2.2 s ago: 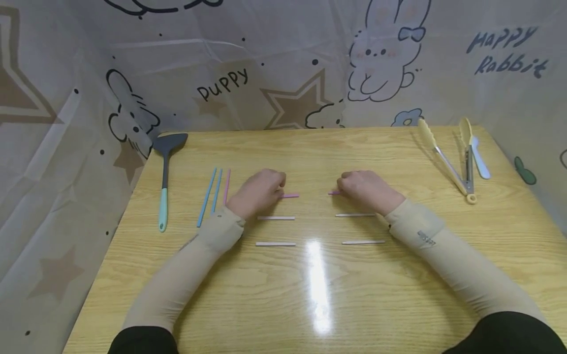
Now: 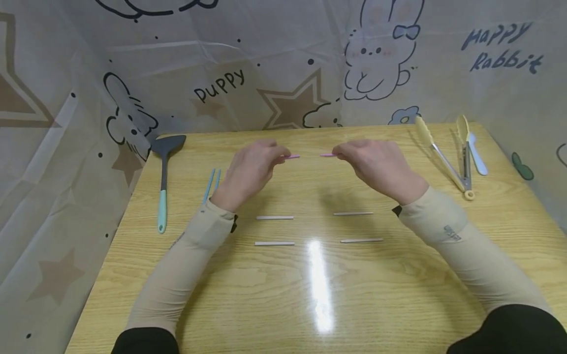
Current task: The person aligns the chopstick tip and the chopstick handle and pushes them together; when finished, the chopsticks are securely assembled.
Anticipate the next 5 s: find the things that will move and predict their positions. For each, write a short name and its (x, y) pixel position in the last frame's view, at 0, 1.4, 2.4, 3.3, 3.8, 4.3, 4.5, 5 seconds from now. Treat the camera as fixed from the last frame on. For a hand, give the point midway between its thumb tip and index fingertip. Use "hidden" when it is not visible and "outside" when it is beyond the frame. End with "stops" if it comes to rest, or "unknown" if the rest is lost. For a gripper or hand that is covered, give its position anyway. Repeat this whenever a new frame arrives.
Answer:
pink chopstick handle: (283, 157) (289, 157) (292, 160) (293, 159) (293, 160) (288, 169) (288, 169) (264, 188)
pink chopstick tip: (337, 155) (320, 156) (319, 160) (316, 159) (315, 160) (301, 166) (296, 162) (284, 154)
left hand: (287, 160) (290, 159) (291, 160) (288, 159) (287, 159) (293, 172) (293, 173) (274, 174)
right hand: (335, 157) (320, 157) (320, 162) (317, 162) (318, 160) (307, 165) stops

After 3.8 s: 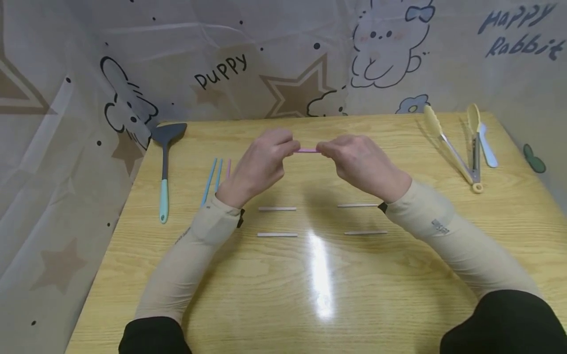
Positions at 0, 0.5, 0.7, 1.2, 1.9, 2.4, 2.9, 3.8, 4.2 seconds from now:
pink chopstick handle: (297, 151) (288, 161) (289, 162) (266, 182) (244, 192) (240, 197) (240, 198) (240, 201) (240, 193)
pink chopstick tip: (320, 151) (305, 157) (300, 154) (287, 145) (252, 157) (247, 166) stops
left hand: (290, 151) (297, 164) (297, 165) (277, 165) (249, 173) (244, 181) stops
right hand: (322, 152) (311, 157) (307, 158) (308, 157) (330, 190) (342, 202) (353, 209) (358, 207) (357, 204)

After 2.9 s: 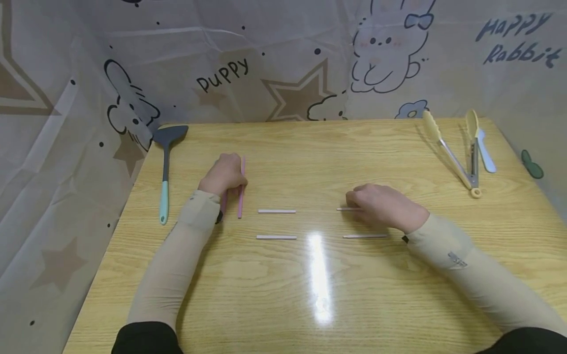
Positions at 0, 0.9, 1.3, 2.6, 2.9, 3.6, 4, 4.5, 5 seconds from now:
white chopstick handle: (277, 211) (277, 211) (277, 211) (281, 207) (284, 204) (287, 169) (290, 160) stops
white chopstick tip: (353, 208) (355, 212) (355, 211) (339, 182) (340, 179) (333, 168) (324, 162) stops
left hand: (243, 184) (245, 185) (246, 183) (280, 207) (280, 203) (287, 171) (291, 163) stops
right hand: (352, 212) (357, 210) (356, 207) (342, 183) (342, 181) (333, 168) (330, 163) stops

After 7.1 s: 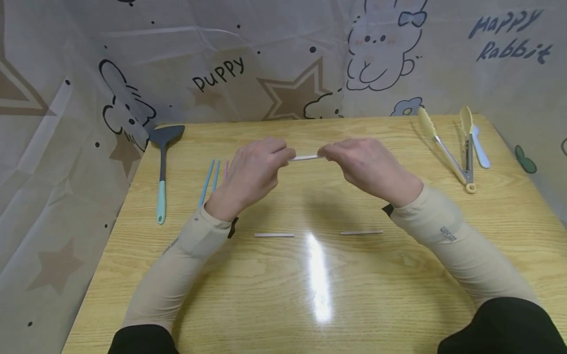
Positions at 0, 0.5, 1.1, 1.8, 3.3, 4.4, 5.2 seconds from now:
white chopstick handle: (294, 158) (293, 156) (287, 166) (283, 168) (253, 194) stops
white chopstick tip: (320, 156) (318, 156) (304, 166) (304, 152) (259, 159) (255, 167) (256, 165)
left hand: (287, 160) (285, 158) (296, 174) (286, 171) (254, 175) (254, 181) (281, 198)
right hand: (325, 157) (324, 157) (319, 163) (316, 171) (349, 227) (351, 235) (349, 229)

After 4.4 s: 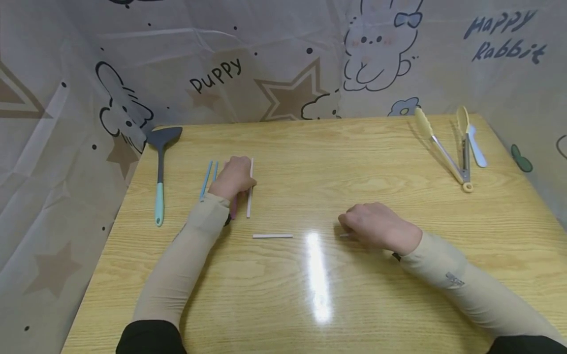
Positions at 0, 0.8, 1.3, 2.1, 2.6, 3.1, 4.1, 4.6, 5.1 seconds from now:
white chopstick handle: (273, 236) (273, 236) (275, 236) (279, 221) (279, 192) (284, 183) (291, 182) stops
white chopstick tip: (351, 235) (349, 233) (347, 223) (342, 204) (343, 187) (335, 180) (325, 181) stops
left hand: (252, 182) (279, 199) (276, 236) (276, 219) (281, 196) (286, 184) (291, 185) stops
right hand: (349, 235) (347, 229) (348, 217) (337, 204) (347, 183) (335, 177) (324, 180) stops

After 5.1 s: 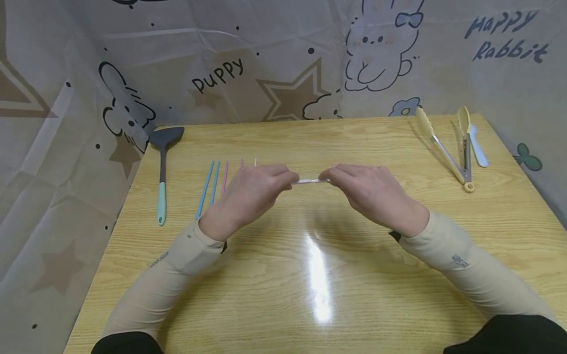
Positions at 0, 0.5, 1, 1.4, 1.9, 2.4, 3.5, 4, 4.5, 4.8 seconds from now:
white chopstick handle: (297, 182) (299, 180) (298, 181) (299, 181) (300, 183) (302, 187) (300, 187) (299, 190) (298, 187) (278, 196)
white chopstick tip: (325, 181) (325, 180) (324, 179) (323, 180) (322, 182) (323, 186) (319, 186) (310, 186) (317, 161) (293, 158)
left hand: (292, 185) (294, 184) (292, 183) (292, 182) (291, 181) (292, 184) (294, 188) (303, 193) (297, 188) (285, 181)
right hand: (326, 181) (327, 180) (327, 178) (327, 178) (330, 179) (333, 183) (326, 184) (315, 182) (313, 175) (312, 181)

